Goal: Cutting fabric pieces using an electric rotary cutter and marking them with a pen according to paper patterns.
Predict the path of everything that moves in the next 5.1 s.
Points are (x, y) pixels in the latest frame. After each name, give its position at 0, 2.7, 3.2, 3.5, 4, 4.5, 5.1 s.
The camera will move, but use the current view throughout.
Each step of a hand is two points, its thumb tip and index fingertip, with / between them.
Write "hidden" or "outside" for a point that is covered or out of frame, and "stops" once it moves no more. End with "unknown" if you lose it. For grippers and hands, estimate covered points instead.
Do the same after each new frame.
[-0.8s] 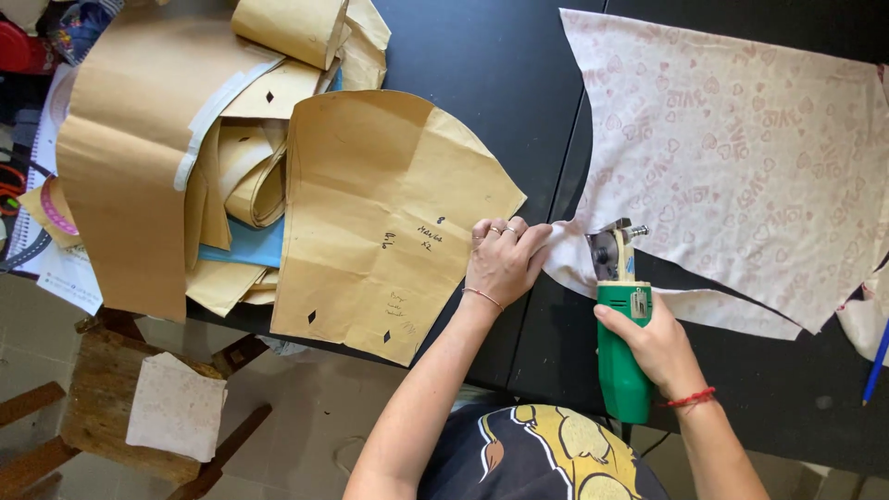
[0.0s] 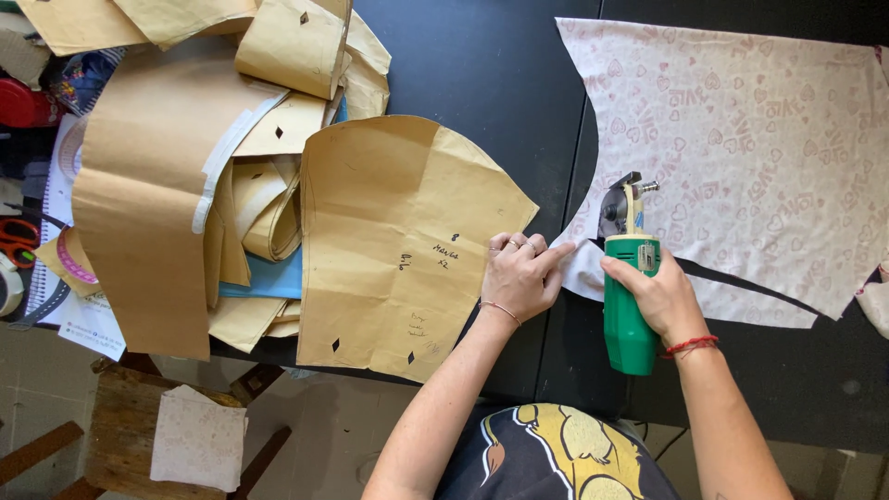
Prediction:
green electric rotary cutter: (629, 285) hidden outside outside (874, 441) outside (877, 316)
pink printed fabric sleeve piece: (736, 160) (736, 160) (812, 167) (813, 214) (708, 300) (688, 275) (659, 255)
left hand: (553, 263)/(571, 249) (495, 379)/(509, 377) (766, 311)/(780, 273) (740, 335)/(745, 336) (614, 293)/(619, 294) (631, 202)/(649, 167) (802, 329)/(820, 310)

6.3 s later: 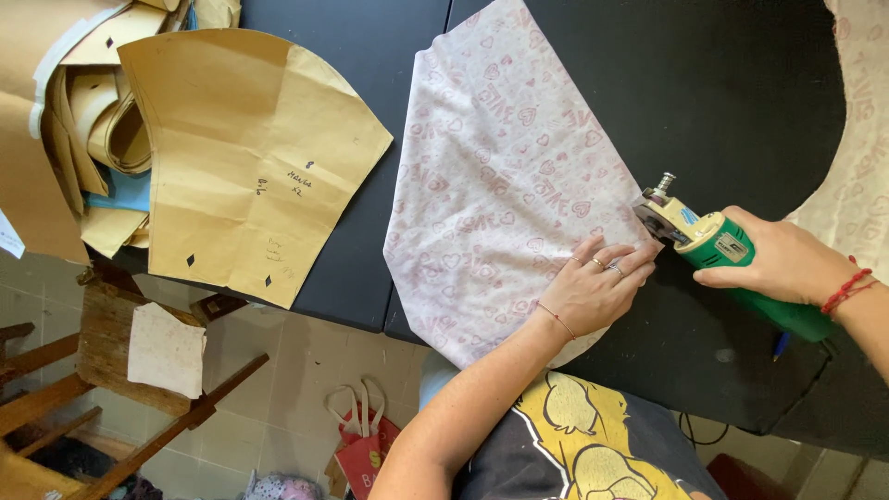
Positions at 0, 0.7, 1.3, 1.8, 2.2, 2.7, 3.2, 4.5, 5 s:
green electric rotary cutter: (722, 249) (688, 217) (660, 187) (631, 155) (598, 121) (567, 82) (536, 46) (735, 320) hidden
narrow pink fabric strip: hidden hidden hidden hidden hidden hidden hidden (469, 182) (116, 372)
left hand: (635, 280)/(651, 267) (639, 274)/(649, 259) (650, 282)/(659, 259) (652, 282)/(659, 258) (650, 284)/(659, 257) (652, 284)/(656, 258) (655, 287)/(660, 264) (328, 199)/(340, 193) (96, 374)/(126, 374)
right hand: (699, 280)/(715, 237) (664, 244)/(688, 210) (633, 215)/(662, 185) (605, 180)/(633, 158) (574, 148)/(603, 128) (542, 109)/(570, 90) (512, 74)/(545, 60) (693, 330)/(772, 320) unknown

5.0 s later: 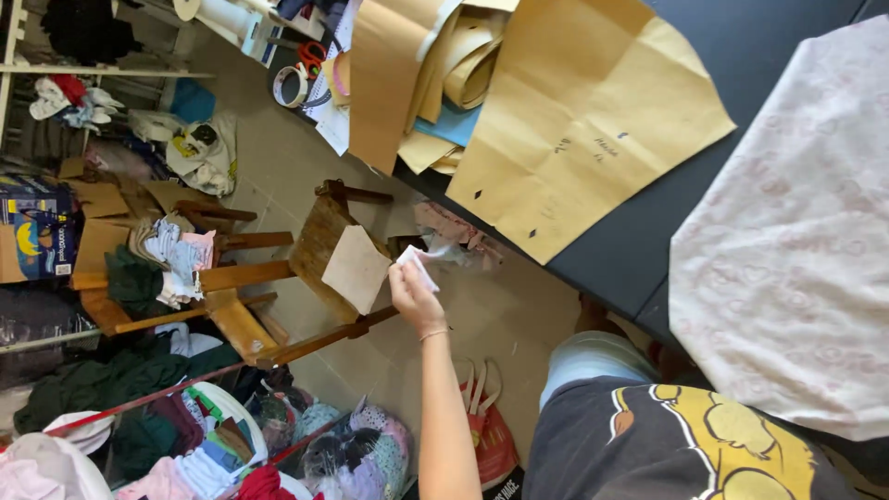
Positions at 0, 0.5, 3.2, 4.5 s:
pink printed fabric sleeve piece: (799, 243) (828, 258) (751, 279) (736, 287)
left hand: (406, 264)/(420, 273) (652, 283)/(643, 244) (725, 265)/(711, 267) (575, 227)/(612, 181)

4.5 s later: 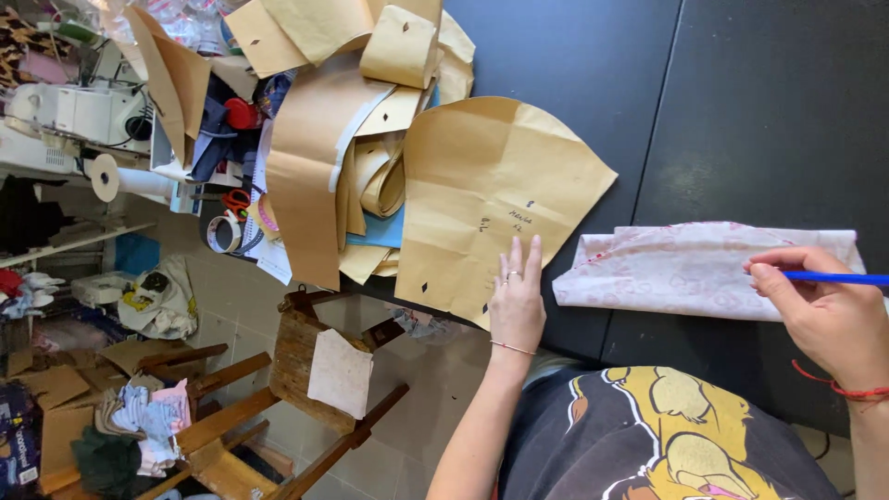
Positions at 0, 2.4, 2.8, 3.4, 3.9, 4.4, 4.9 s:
brown paper sleeve pattern: (493, 206) (368, 123) stops
blue pen: (831, 278) hidden (475, 258) (429, 283) (410, 278) (418, 271) (458, 310)
roll of masking tape: (224, 233) (234, 226) (326, 262) (549, 303) (541, 298) (534, 289) (493, 279)
left hand: (521, 288)/(536, 241) (241, 244)/(229, 234) (287, 279)/(300, 284) (494, 317)/(509, 317) (484, 314)/(494, 317) (480, 306)/(490, 309) (487, 278)/(466, 243)

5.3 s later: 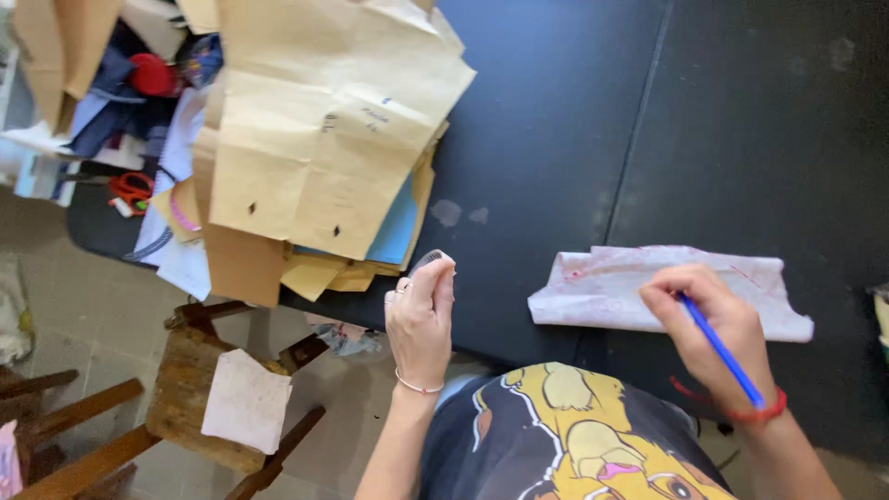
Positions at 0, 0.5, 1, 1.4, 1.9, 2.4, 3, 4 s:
green electric rotary cutter: (882, 319) (882, 319) hidden hidden hidden hidden outside outside
pink printed fabric sleeve piece: (646, 289) (646, 289) (687, 260) outside outside outside outside hidden
blue pen: (720, 347) (711, 288) (788, 300) (726, 297) (622, 212) (503, 152) (658, 218) hidden
roll of masking tape: (429, 265) (466, 257) (466, 257) (466, 257) (466, 257) (478, 240) (644, 289) hidden
left hand: (448, 274)/(451, 268) (546, 287)/(543, 264) (677, 228)/(654, 227) outside (394, 125)/(388, 107) (487, 272)/(499, 262) (731, 300)/(761, 282) outside
right hand: (649, 294)/(648, 301) (668, 292)/(708, 287) (740, 268)/(733, 258) (682, 284)/(678, 272) (573, 264)/(589, 264) (493, 212)/(490, 205) outside outside

